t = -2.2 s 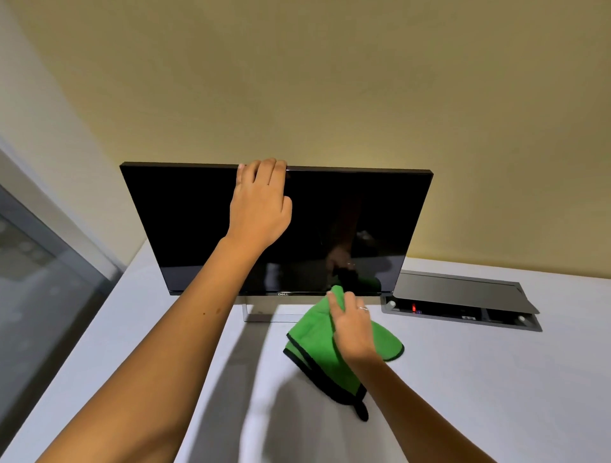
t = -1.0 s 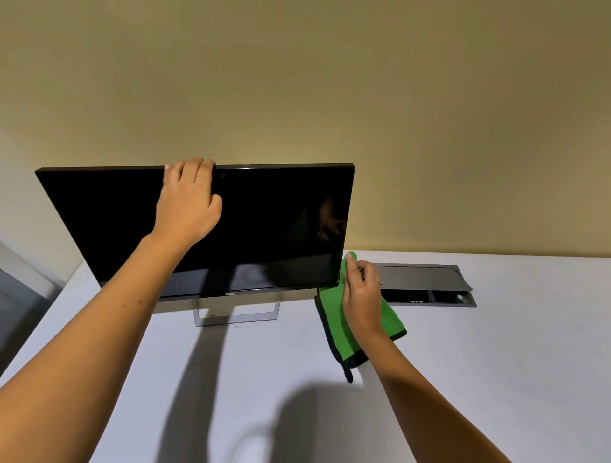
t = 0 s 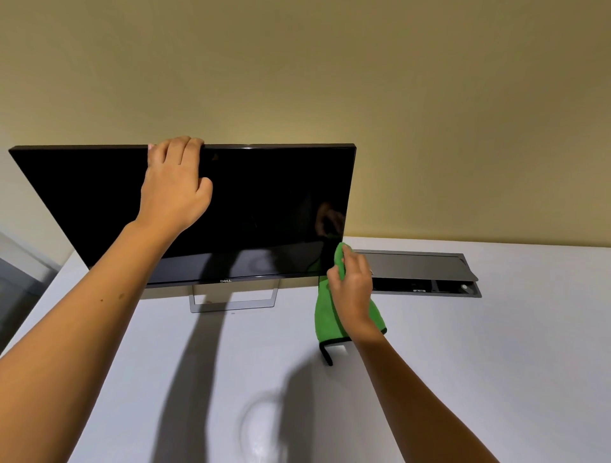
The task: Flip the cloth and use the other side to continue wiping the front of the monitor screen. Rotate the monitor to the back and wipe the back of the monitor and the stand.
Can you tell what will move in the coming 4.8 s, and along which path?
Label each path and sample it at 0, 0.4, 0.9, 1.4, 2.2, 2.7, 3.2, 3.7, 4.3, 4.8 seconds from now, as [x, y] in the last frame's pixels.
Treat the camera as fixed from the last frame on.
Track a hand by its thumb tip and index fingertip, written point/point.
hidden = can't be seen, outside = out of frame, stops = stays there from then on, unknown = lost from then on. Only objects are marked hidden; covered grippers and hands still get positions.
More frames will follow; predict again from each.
black Dell monitor: [205, 218] [207, 217] [207, 217] [205, 216] [206, 217] [203, 222] [209, 222] [211, 236] [227, 272] [220, 294]
green cloth with black trim: [346, 302] [333, 306] [336, 305] [326, 313] [338, 329] [374, 343] stops
left hand: [200, 178]/[194, 145] [201, 178]/[196, 145] [202, 178]/[196, 146] [203, 179]/[197, 145] [202, 179]/[196, 144] [201, 181]/[196, 147] [205, 188]/[190, 136] [221, 175]/[189, 143] [252, 181]/[179, 161] [239, 199]/[185, 161]
right hand: [338, 267]/[347, 249] [335, 274]/[339, 258] [341, 262]/[343, 259] [338, 283]/[339, 271] [354, 302]/[354, 300] [386, 257]/[381, 245] [315, 146]/[316, 147] [335, 168]/[326, 169] [320, 241]/[330, 240] [264, 206]/[253, 195]

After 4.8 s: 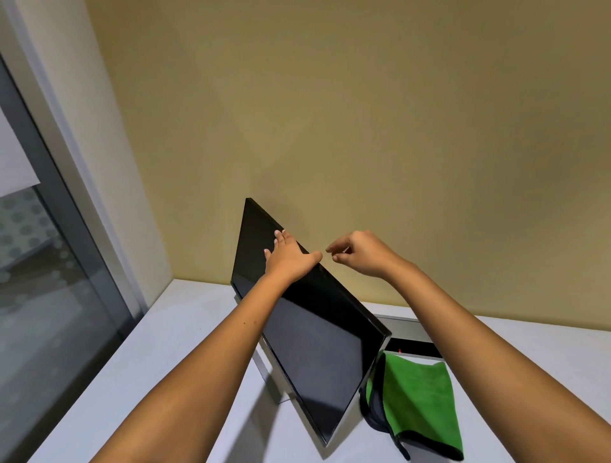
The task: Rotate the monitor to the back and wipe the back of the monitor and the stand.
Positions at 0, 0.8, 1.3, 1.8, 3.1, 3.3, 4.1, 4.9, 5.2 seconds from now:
black Dell monitor: [296, 320] [242, 322] [237, 309] [255, 287] [256, 274] [257, 273] [265, 278] [252, 277] [231, 275]
green cloth with black trim: [413, 401] [413, 401] [413, 401] [413, 401] [413, 401] [410, 399] [417, 400] [320, 295] [245, 256]
left hand: [317, 253]/[283, 230] [262, 282]/[281, 250] [256, 275]/[284, 257] [262, 258]/[277, 247] [247, 246]/[258, 236] [252, 249]/[257, 235] [253, 251]/[256, 233] [149, 237]/[166, 230] [138, 231]/[156, 228]
right hand: [335, 257]/[326, 251] [304, 249]/[283, 236] [296, 254]/[294, 244] [299, 251]/[300, 244] [352, 313]/[346, 288] [377, 365]/[381, 342] [392, 396]/[396, 391] [260, 298]/[272, 297] [182, 272]/[194, 257]

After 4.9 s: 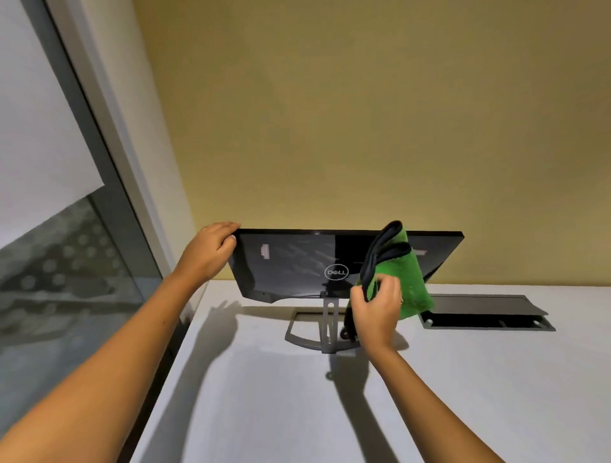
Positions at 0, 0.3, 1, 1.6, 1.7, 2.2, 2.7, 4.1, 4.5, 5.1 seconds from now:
black Dell monitor: [336, 265] [322, 265] [317, 264] [313, 269] [313, 269] [314, 270] [313, 262] [332, 256] [338, 254] [338, 263]
green cloth with black trim: [391, 279] [282, 242] [260, 251] [236, 264] [244, 272] [244, 266] [316, 260] [402, 249] [463, 246] [409, 284]
left hand: [230, 235]/[238, 226] [213, 230]/[230, 225] [202, 223]/[224, 219] [195, 219]/[221, 227] [194, 218]/[221, 226] [199, 219]/[223, 228] [202, 218]/[225, 225] [359, 242]/[352, 222] [368, 237]/[366, 218] [318, 239]/[320, 217]
right hand: [355, 285]/[366, 283] [268, 268]/[281, 251] [249, 267]/[247, 227] [232, 268]/[230, 236] [238, 282]/[229, 252] [235, 260]/[237, 227] [316, 252]/[326, 222] [365, 252]/[370, 224] [429, 261]/[444, 226] [369, 290]/[392, 260]

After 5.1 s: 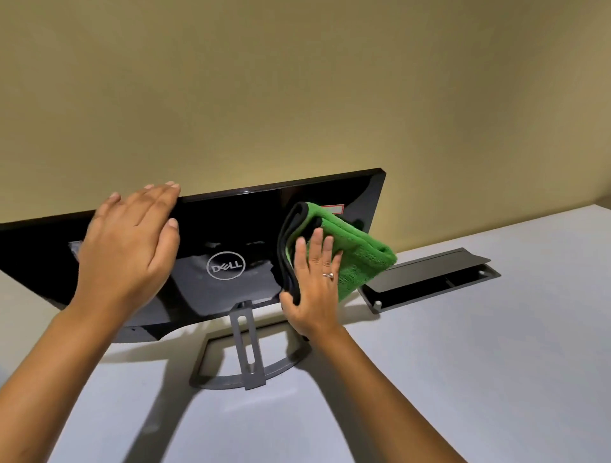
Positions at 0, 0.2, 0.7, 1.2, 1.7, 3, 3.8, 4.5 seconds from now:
black Dell monitor: [221, 254] [223, 257] [218, 257] [198, 258] [205, 260] [197, 261] [223, 257] [230, 252]
green cloth with black trim: [329, 256] [364, 262] [301, 248] [249, 262] [270, 264] [215, 284] [184, 313] [167, 301]
left hand: [169, 220]/[173, 186] [169, 223]/[174, 189] [156, 228]/[165, 191] [82, 237]/[107, 197] outside/[31, 216] outside/[27, 273] [43, 333]/[67, 303] [49, 333]/[75, 304]
right hand: [287, 284]/[306, 231] [346, 254]/[382, 227] [248, 268]/[263, 214] [182, 281]/[194, 227] [220, 257]/[253, 217] [173, 292]/[187, 241] [130, 354]/[111, 305] [135, 334]/[94, 290]

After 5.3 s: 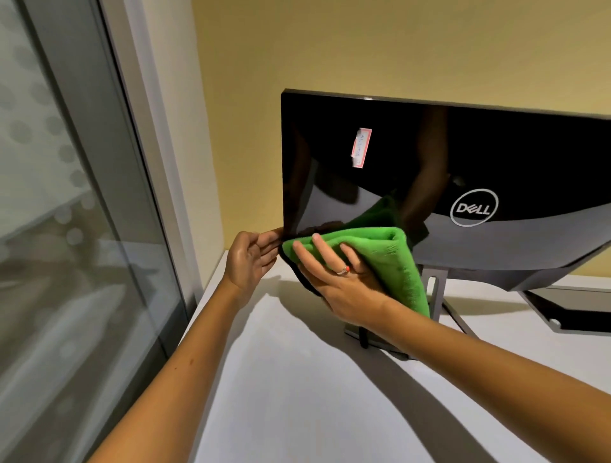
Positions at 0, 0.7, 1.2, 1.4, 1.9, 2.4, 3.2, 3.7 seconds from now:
black Dell monitor: [473, 194] [473, 197] [483, 190] [491, 189] [495, 179] [493, 174] [543, 185] [589, 180]
green cloth with black trim: [368, 269] [354, 279] [415, 273] [417, 273] [423, 302] [438, 268] [610, 257] [529, 291]
left hand: [257, 235]/[285, 229] [257, 228]/[287, 234] [307, 195]/[283, 145] [358, 164]/[351, 98] [463, 135]/[463, 95] [565, 114]/[558, 100] outside outside
right hand: [324, 281]/[300, 254] [318, 282]/[291, 263] [396, 271]/[360, 246] [401, 274]/[377, 253] [438, 307]/[463, 271] [437, 276]/[476, 233] [573, 218]/outside [536, 272]/[574, 263]

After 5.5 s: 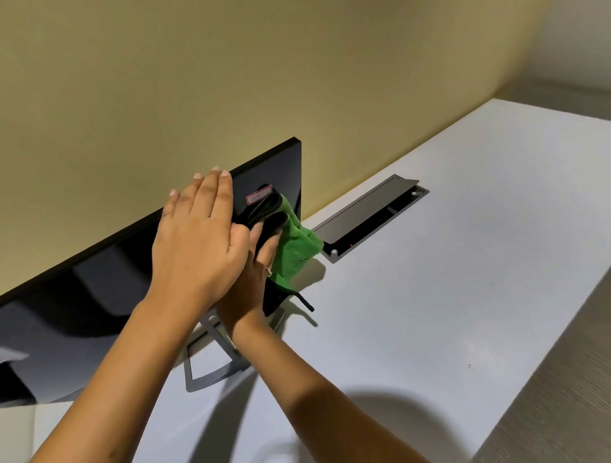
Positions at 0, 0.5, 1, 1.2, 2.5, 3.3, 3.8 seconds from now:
black Dell monitor: [167, 282] [166, 271] [165, 274] [172, 272] [184, 267] [182, 256] [182, 256]
green cloth with black trim: hidden [260, 262] [235, 279] [260, 304] [250, 324] [280, 349] [233, 371]
left hand: [233, 220]/[219, 171] [96, 307]/[89, 245] [56, 337]/[40, 267] [57, 341]/[40, 271] [78, 341]/[39, 274] [195, 455]/[186, 435] [200, 452]/[186, 432]

